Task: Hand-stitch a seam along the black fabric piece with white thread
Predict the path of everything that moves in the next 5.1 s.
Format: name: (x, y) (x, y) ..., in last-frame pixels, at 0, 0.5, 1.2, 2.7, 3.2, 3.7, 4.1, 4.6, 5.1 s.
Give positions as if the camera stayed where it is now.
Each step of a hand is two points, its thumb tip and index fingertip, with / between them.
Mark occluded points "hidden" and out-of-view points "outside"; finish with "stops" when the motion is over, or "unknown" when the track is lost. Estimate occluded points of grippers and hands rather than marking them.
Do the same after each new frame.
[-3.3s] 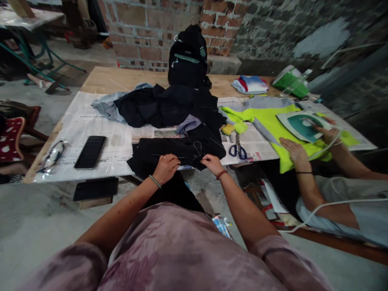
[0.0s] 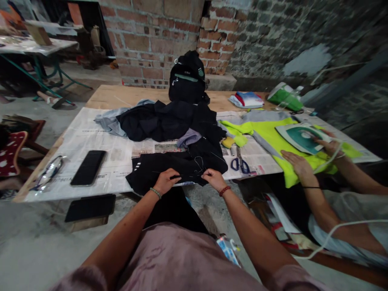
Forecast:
needle with white thread: (199, 168) (200, 168) (201, 169) (189, 170) (191, 171) (189, 175) stops
right hand: (203, 176)/(204, 178) (206, 176)/(202, 174) (211, 173)/(207, 173) (190, 166)/(187, 157) (192, 168)/(189, 159) (190, 174)/(186, 165) (185, 172)/(186, 173) (186, 173)/(187, 176) (188, 169)/(189, 173)

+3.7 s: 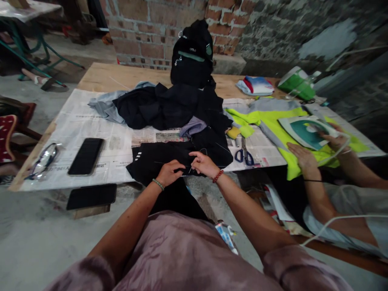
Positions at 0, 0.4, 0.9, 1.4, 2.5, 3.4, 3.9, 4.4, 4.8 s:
right hand: (193, 165)/(189, 155) (189, 164)/(189, 164) (189, 164)/(190, 167) (191, 160)/(192, 165) (188, 166)/(189, 170) (185, 164)/(188, 170) stops

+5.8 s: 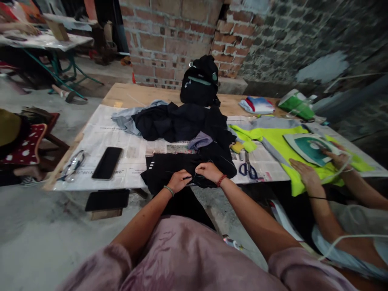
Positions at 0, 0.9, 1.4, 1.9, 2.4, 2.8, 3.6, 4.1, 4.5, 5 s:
needle with white thread: (195, 175) (192, 180) (192, 178) (194, 180) (192, 174) (192, 186) (192, 173) (194, 171) (195, 175) (194, 177)
left hand: (191, 178)/(192, 179) (191, 178)/(192, 180) (191, 178)/(192, 177) (192, 180)/(193, 178) (191, 179)/(192, 177) (192, 177)/(192, 177) (190, 173)/(191, 177) (186, 167)/(189, 174) (190, 178)/(192, 176) (191, 178)/(192, 178)
right hand: (196, 170)/(195, 171) (193, 175)/(195, 180) (193, 173)/(194, 179) (193, 175)/(194, 180) (195, 170)/(193, 171) (196, 188)/(193, 189) (194, 174)/(192, 173) (196, 171)/(193, 172) (197, 178)/(195, 177) (197, 178)/(195, 179)

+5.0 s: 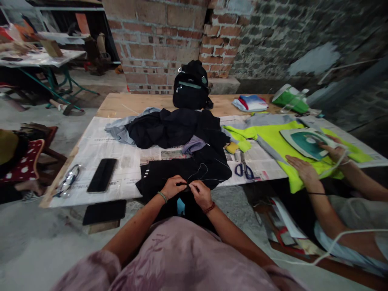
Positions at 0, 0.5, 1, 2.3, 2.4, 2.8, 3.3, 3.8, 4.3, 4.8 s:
needle with white thread: (189, 184) (187, 183) (186, 184) (185, 182) (184, 183) (187, 178) (187, 178) (216, 151) (225, 144) (196, 178)
right hand: (191, 185)/(190, 186) (190, 184)/(187, 186) (188, 185)/(186, 189) (188, 184)/(186, 187) (188, 184)/(186, 188) (191, 172)/(191, 175) (191, 167)/(187, 168) (222, 138)/(218, 136) (234, 121)/(231, 120) (200, 177)/(197, 176)

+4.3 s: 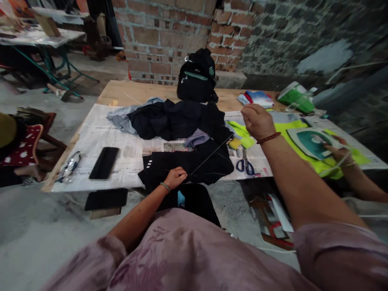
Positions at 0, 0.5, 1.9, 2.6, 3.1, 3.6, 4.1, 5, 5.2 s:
needle with white thread: (230, 137) (198, 171) (201, 170) (201, 171) (202, 172) (196, 184) (191, 183) stops
left hand: (186, 174)/(187, 178) (188, 175)/(188, 178) (187, 183)/(188, 181) (186, 179)/(185, 180) (183, 179)/(185, 177) (185, 181)/(186, 181) stops
right hand: (242, 114)/(238, 113) (202, 170)/(199, 169) (204, 172)/(201, 169) (204, 172)/(201, 170) (206, 173)/(202, 170) (196, 192)/(192, 190) (190, 189)/(187, 189) stops

